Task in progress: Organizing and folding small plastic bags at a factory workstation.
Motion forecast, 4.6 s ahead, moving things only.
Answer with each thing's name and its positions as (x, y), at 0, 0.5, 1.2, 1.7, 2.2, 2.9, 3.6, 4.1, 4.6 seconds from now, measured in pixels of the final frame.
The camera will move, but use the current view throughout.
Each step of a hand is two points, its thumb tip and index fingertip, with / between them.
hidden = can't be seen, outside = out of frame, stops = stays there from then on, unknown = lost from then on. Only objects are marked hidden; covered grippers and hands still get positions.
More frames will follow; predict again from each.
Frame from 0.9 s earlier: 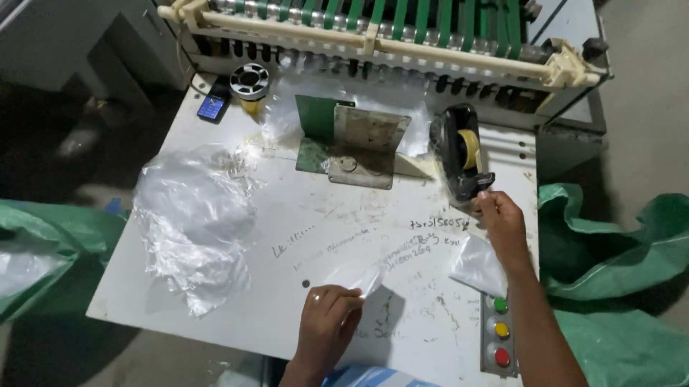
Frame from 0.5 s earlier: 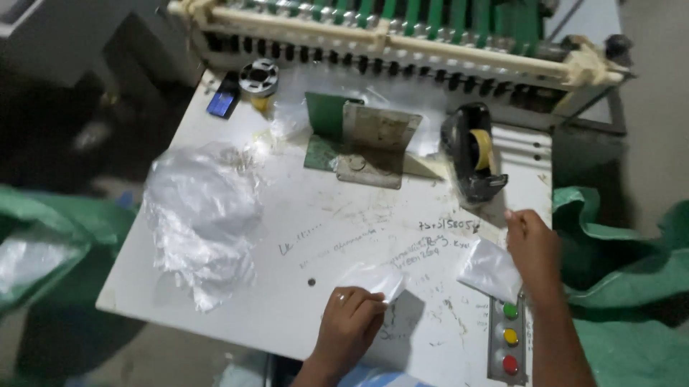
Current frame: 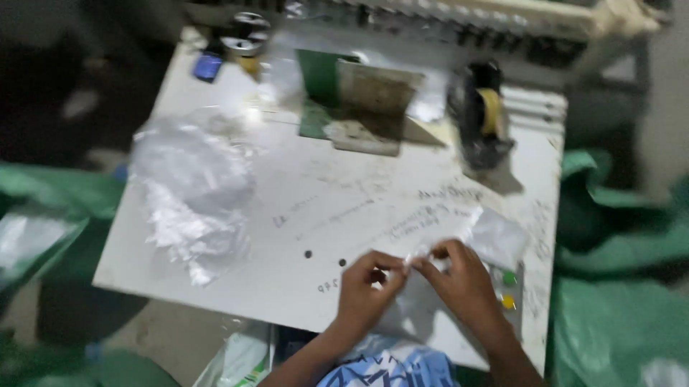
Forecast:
small folded plastic bag bundle: (412, 261) (494, 228) hidden hidden hidden hidden hidden hidden hidden
left hand: (404, 269)/(402, 266) (393, 271)/(393, 268) (394, 269)/(394, 267) (376, 259)/(369, 235) (383, 254)/(383, 241) (390, 253)/(386, 241) (388, 252)/(385, 238) (381, 250)/(388, 235) (287, 150)/(295, 144)
right hand: (416, 262)/(432, 255) (486, 238)/(511, 210) (620, 240)/(612, 237) unknown

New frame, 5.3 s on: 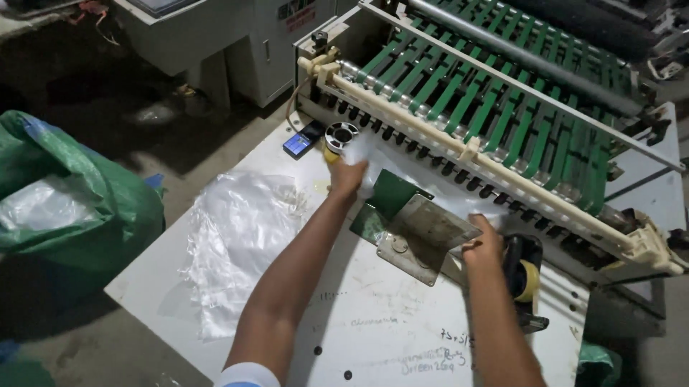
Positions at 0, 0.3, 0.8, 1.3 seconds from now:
stack of clear plastic bags: (369, 159) (377, 197) (372, 325) (370, 344)
stack of clear plastic bags: (474, 220) (535, 260) outside outside
left hand: (367, 152)/(340, 153) (367, 207)/(360, 187) (365, 346)/(343, 290) outside
right hand: (474, 213)/(483, 220) (540, 274)/(572, 269) outside outside

